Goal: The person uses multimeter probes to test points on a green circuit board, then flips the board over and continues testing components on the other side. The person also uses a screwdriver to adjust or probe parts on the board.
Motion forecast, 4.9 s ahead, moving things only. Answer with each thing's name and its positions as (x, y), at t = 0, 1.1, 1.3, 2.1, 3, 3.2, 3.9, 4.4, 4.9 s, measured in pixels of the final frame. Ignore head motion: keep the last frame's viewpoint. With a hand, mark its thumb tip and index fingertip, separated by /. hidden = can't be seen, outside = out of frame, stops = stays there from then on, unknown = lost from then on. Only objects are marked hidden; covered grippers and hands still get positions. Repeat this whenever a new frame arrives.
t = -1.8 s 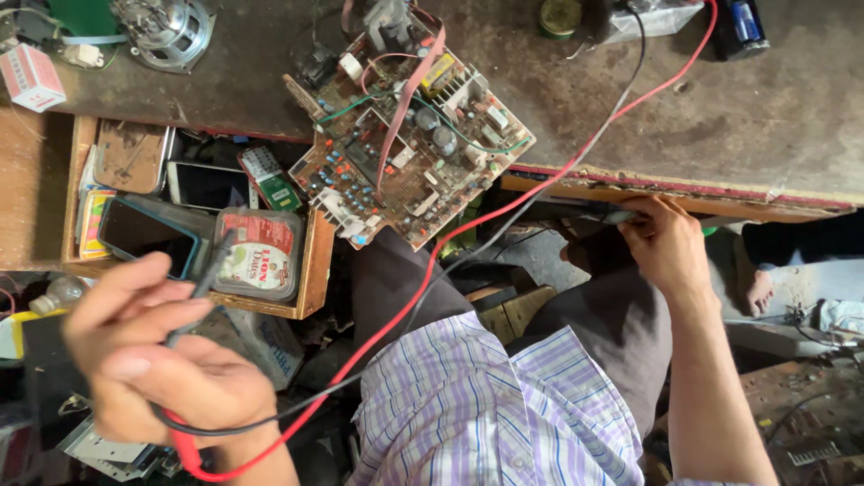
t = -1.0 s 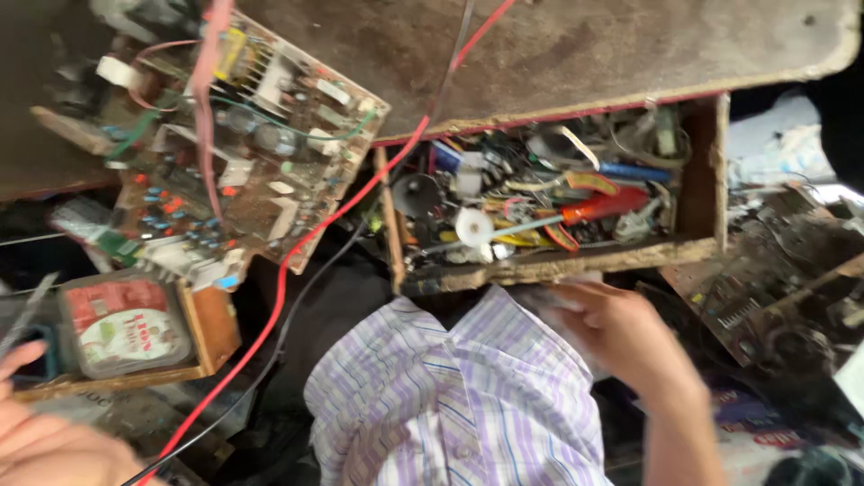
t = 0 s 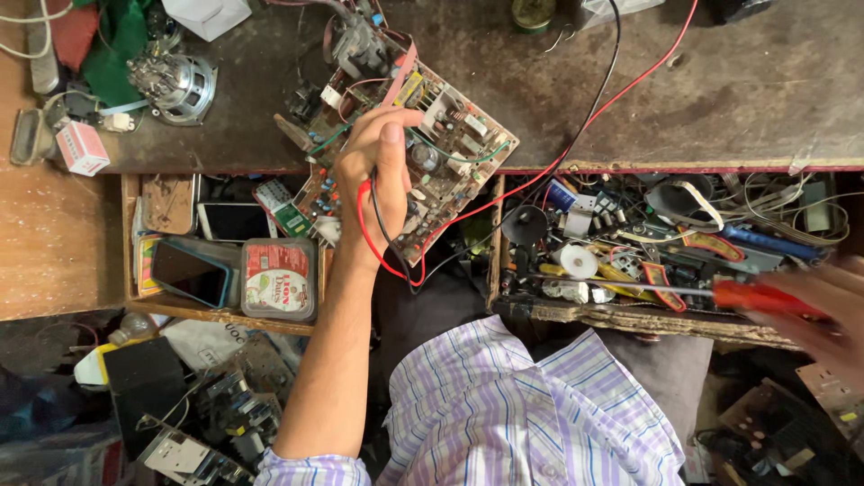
red and black multimeter probes: (367, 182) (379, 152) stops
long screwdriver with red-orange handle: (702, 292) (601, 282) (583, 262) (559, 238) (551, 240) (548, 246) (552, 241) (566, 237) (568, 236)
left hand: (386, 128)/(399, 180) (404, 124)/(417, 112) (405, 126)/(417, 114) (402, 126)/(418, 129) (401, 126)/(416, 114) (402, 126)/(418, 122) (401, 125)/(416, 110) (404, 126)/(419, 142) (404, 127)/(420, 130)
right hand: (734, 311)/(737, 271) (641, 342)/(656, 308) (622, 319)/(636, 285) (594, 289)/(605, 256) (599, 271)/(577, 254) (598, 264)/(574, 279) (575, 282)/(582, 247) (640, 285)/(640, 270) (636, 288)/(646, 270)

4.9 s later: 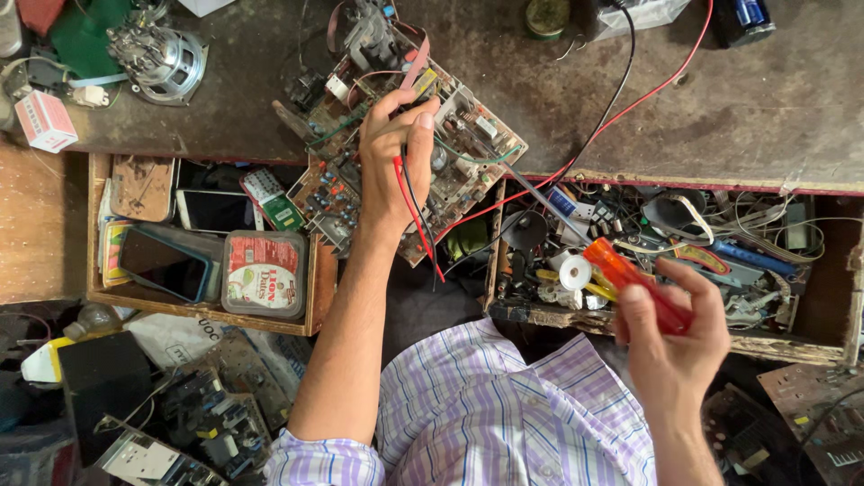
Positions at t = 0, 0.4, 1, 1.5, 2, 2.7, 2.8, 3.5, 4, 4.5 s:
red and black multimeter probes: (402, 143) (402, 143) (399, 148) (337, 176) (332, 128) (300, 149) (294, 153) stops
long screwdriver with red-orange handle: (582, 236) (584, 235) (588, 232) (594, 226) (599, 226) (599, 225) (604, 223) (601, 228) (599, 224) (601, 221)
left hand: (425, 117)/(437, 123) (424, 118)/(437, 135) (434, 120)/(440, 141) (382, 131)/(387, 161) (338, 149)/(352, 103) (370, 152)/(370, 113) (402, 141)/(397, 110) (436, 101)/(448, 94) (440, 102)/(442, 97) (439, 105)/(441, 97)
right hand: (643, 290)/(653, 273) (654, 287)/(647, 272) (657, 284)/(650, 272) (671, 269)/(669, 251) (662, 273)/(672, 254) (675, 269)/(670, 258) (660, 277)/(686, 253) (692, 271)/(665, 258) (666, 277)/(670, 257) (664, 269)/(668, 249)

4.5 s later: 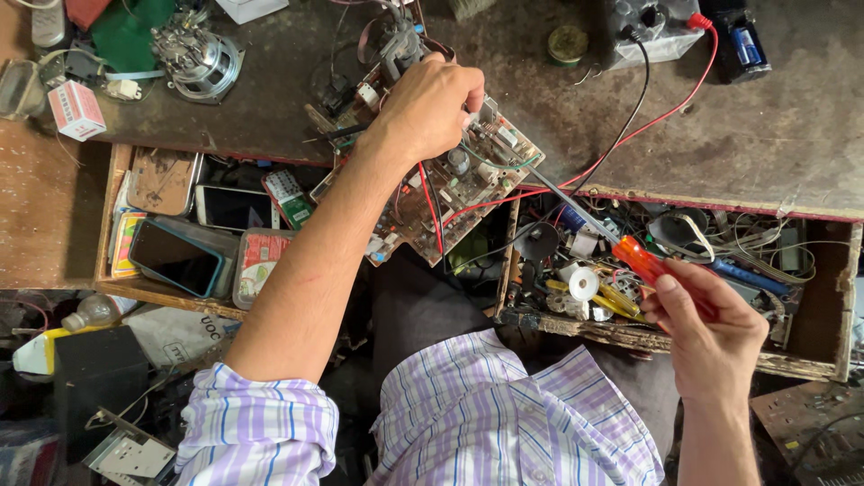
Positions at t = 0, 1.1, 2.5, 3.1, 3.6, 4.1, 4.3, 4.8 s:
long screwdriver with red-orange handle: (609, 235) (668, 335) (665, 369) (631, 309) (601, 267) (599, 265) (597, 265) (601, 259)
left hand: (465, 118)/(469, 111) (542, 177)/(553, 169) (567, 226)/(576, 227) (568, 241)/(576, 242) (558, 225)/(567, 225) (556, 223)/(566, 223) (556, 222)/(566, 221) (557, 222)/(568, 215)
right hand: (667, 282)/(670, 264) (734, 398)/(722, 378) (706, 411)/(689, 396) (659, 355)/(668, 330) (630, 314)/(638, 292) (625, 311)/(633, 291) (623, 311)/(633, 289) (627, 307)/(640, 284)

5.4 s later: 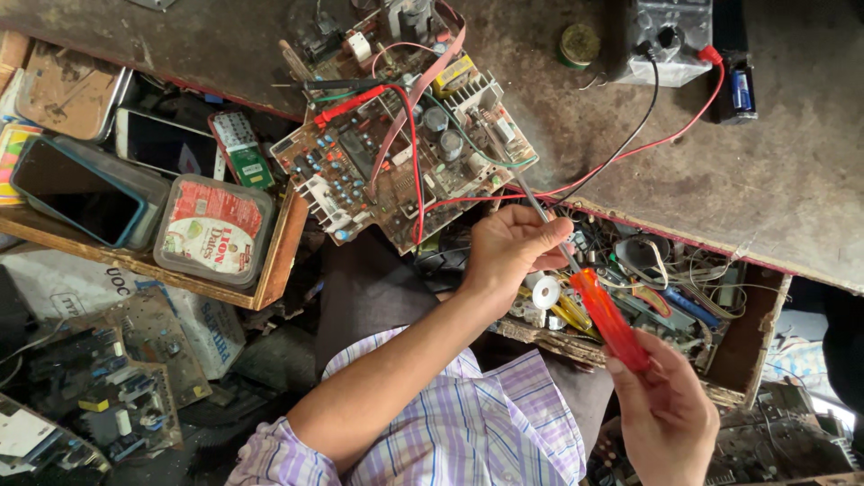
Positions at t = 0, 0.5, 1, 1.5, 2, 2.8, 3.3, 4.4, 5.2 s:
left hand: (564, 226)/(554, 224) (605, 294)/(605, 262) (595, 287)/(599, 255) (596, 280)/(590, 259) (587, 286)/(587, 252) (595, 278)/(584, 257) (588, 285)/(583, 254) (528, 282)/(533, 266) (463, 90)/(474, 69)
right hand: (620, 362)/(642, 329) (632, 356)/(641, 331) (647, 349)/(626, 334) (629, 364)/(649, 334) (641, 350)/(627, 333) (635, 352)/(629, 330) (639, 349)/(616, 337) (623, 333)/(612, 315) (580, 312)/(602, 285)

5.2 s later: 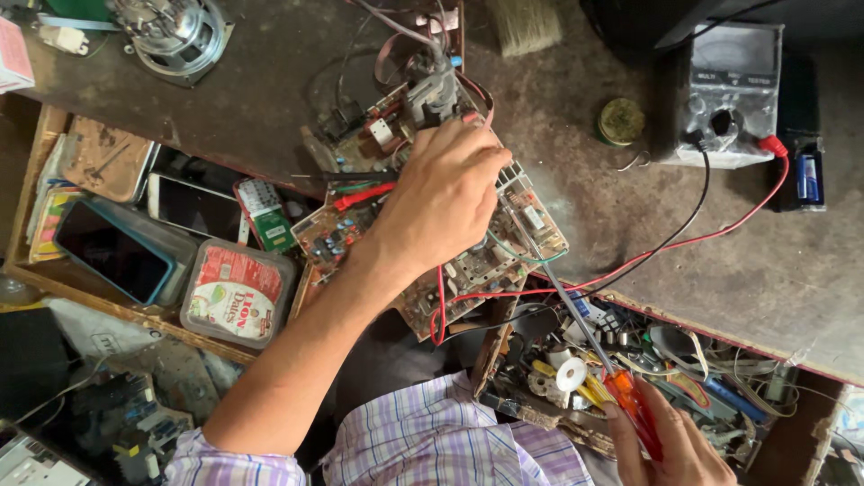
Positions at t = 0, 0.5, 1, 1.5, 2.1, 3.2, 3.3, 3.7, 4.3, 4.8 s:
long screwdriver with red-orange handle: (603, 360) (604, 351) (613, 351) (644, 425) (542, 383) (599, 400) (598, 395) (525, 371) (490, 362) (473, 360)
pink ribbon cable: (483, 115) (483, 115) (483, 115) (483, 115) (451, 104) (458, 96) (454, 103) (452, 106) (450, 115) (451, 121)
left hand: (494, 178)/(507, 156) (490, 179)/(514, 170) (486, 178)/(510, 177) (436, 204)/(434, 145) (422, 160)/(437, 132) (416, 154)/(421, 130) (425, 154)/(428, 133) (430, 147)/(437, 122) (433, 150)/(438, 121) (435, 156)/(440, 127)
right hand: (617, 404)/(644, 376) (620, 399)/(638, 367) (632, 402)/(648, 374) (666, 485)/(678, 452) (557, 455)/(577, 404) (624, 478)/(642, 429) (620, 474)/(636, 425) (548, 446)/(556, 392) (513, 441)/(515, 383) (506, 463)/(502, 389)

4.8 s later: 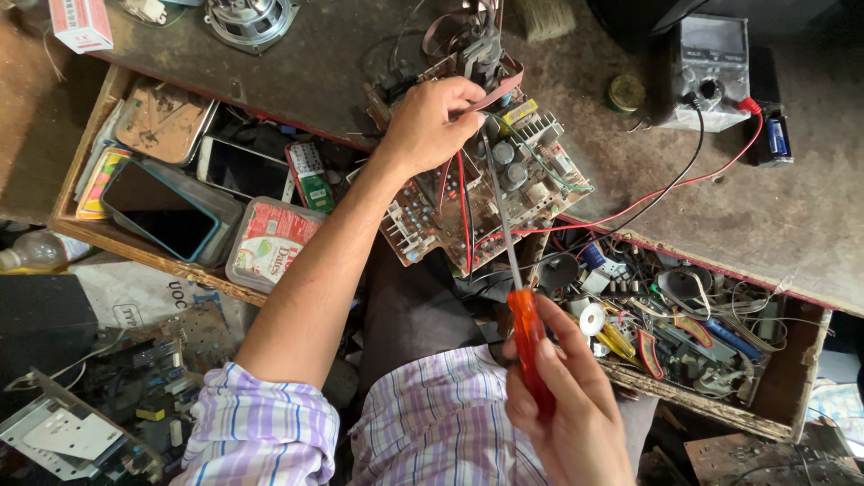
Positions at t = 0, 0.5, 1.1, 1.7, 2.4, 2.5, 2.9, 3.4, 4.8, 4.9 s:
long screwdriver with red-orange handle: (516, 277) (654, 342) (627, 283) (623, 276) (611, 277) (612, 276) (618, 275) (621, 272) stops
pink ribbon cable: (483, 103) (491, 107) (522, 83) stops
left hand: (478, 118)/(482, 97) (487, 120)/(485, 85) (525, 156)/(538, 109) (522, 156)/(537, 111) (521, 157)/(537, 111) (521, 157)/(536, 112) (518, 157)/(533, 115) (521, 157)/(536, 115) (510, 152)/(529, 115) (510, 153)/(530, 116)
right hand: (549, 354)/(539, 305) (697, 418)/(713, 397) (657, 344)/(677, 327) (654, 335)/(673, 317) (663, 325)/(636, 309) (662, 312)/(622, 311) (635, 328)/(652, 293) (687, 323)/(667, 310) (636, 324)/(666, 301) (642, 320)/(663, 297)

